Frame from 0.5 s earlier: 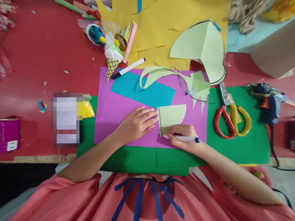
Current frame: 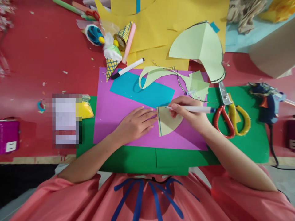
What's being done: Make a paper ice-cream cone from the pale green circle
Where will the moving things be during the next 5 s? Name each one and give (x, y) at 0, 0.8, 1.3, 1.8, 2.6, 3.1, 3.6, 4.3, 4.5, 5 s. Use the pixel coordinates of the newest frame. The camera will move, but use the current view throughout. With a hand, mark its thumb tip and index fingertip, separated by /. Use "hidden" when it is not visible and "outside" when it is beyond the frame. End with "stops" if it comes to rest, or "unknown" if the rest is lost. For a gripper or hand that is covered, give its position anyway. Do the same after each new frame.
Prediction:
white marker with blue end: (190, 109) (178, 105) (178, 106) (179, 111) (182, 116) (182, 120) (183, 126) (183, 129) (182, 131) (189, 126)
right hand: (172, 106)/(170, 109) (164, 102)/(170, 109) (165, 104)/(171, 111) (166, 110)/(171, 115) (167, 113)/(171, 119) (166, 118)/(171, 124) (167, 123)/(172, 130) (167, 126)/(173, 133) (165, 129)/(174, 136) (170, 124)/(172, 131)

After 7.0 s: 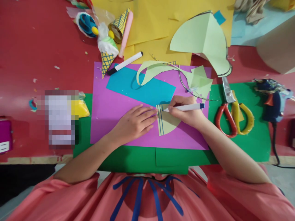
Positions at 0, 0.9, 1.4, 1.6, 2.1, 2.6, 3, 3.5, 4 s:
white marker with blue end: (184, 108) (185, 114) (186, 115) (185, 116) (186, 118) (185, 123) (185, 125) (186, 127) (195, 112)
right hand: (169, 107)/(172, 111) (169, 112)/(171, 115) (169, 113)/(173, 117) (170, 115)/(173, 118) (170, 117)/(174, 121) (171, 124)/(176, 127) (171, 129)/(177, 132) (171, 131)/(179, 134) (177, 106)/(172, 99)

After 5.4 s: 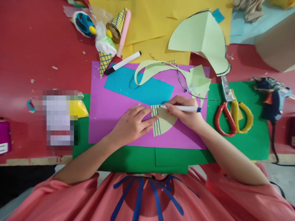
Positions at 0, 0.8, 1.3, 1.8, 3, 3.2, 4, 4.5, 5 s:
white marker with blue end: (181, 108) (181, 110) (181, 112) (181, 115) (182, 117) (184, 117) (183, 119) stops
left hand: (151, 125)/(158, 118) (150, 124)/(158, 117) (150, 123)/(157, 117) (150, 123)/(157, 117) (149, 122)/(157, 113) stops
right hand: (166, 105)/(167, 108) (166, 107)/(168, 112) (166, 110)/(170, 117) (166, 113)/(171, 119) (167, 115)/(172, 121) (167, 115)/(171, 122) (167, 118)/(171, 123) (168, 119)/(173, 126) (167, 121)/(172, 127)

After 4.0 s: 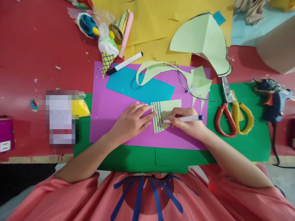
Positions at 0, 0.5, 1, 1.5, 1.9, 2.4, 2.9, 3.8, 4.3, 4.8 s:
white marker with blue end: (184, 119) (184, 120) (184, 121) (183, 124) (186, 120) (187, 111) (184, 108) (184, 109) stops
right hand: (168, 118)/(172, 124) (169, 119)/(173, 126) (168, 121)/(173, 127) (169, 125)/(176, 131) (170, 121)/(175, 127) (171, 108)/(168, 108) (168, 105)/(166, 106) (168, 106)/(167, 109) (168, 107)/(168, 111) (169, 108)/(169, 113)

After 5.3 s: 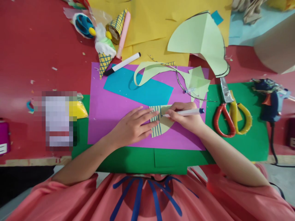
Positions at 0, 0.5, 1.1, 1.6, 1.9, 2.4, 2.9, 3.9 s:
small pale green paper quarter-circle: (162, 119) (162, 116) (162, 115) (162, 112) stops
right hand: (167, 111)/(169, 117) (167, 110)/(168, 115) (166, 113)/(169, 120) (168, 110)/(169, 116) (167, 111)/(169, 117) (167, 112)/(170, 119) (167, 115)/(171, 122) (167, 117)/(171, 124)

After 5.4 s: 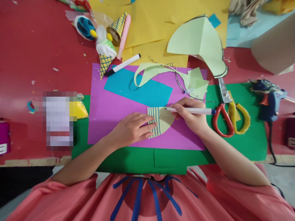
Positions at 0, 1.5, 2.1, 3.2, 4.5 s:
white marker with blue end: (190, 110) (182, 111) (185, 110) (182, 116) (181, 115)
small pale green paper quarter-circle: (159, 120) (160, 122) (160, 122) (159, 119) (159, 114)
left hand: (150, 131)/(156, 125) (149, 128)/(159, 119) (150, 128)/(159, 119) (150, 127)/(158, 117) (148, 122)/(158, 111)
right hand: (174, 105)/(174, 111) (166, 108)/(167, 112) (169, 106)/(170, 113) (167, 112)/(172, 119) (166, 111)/(172, 118)

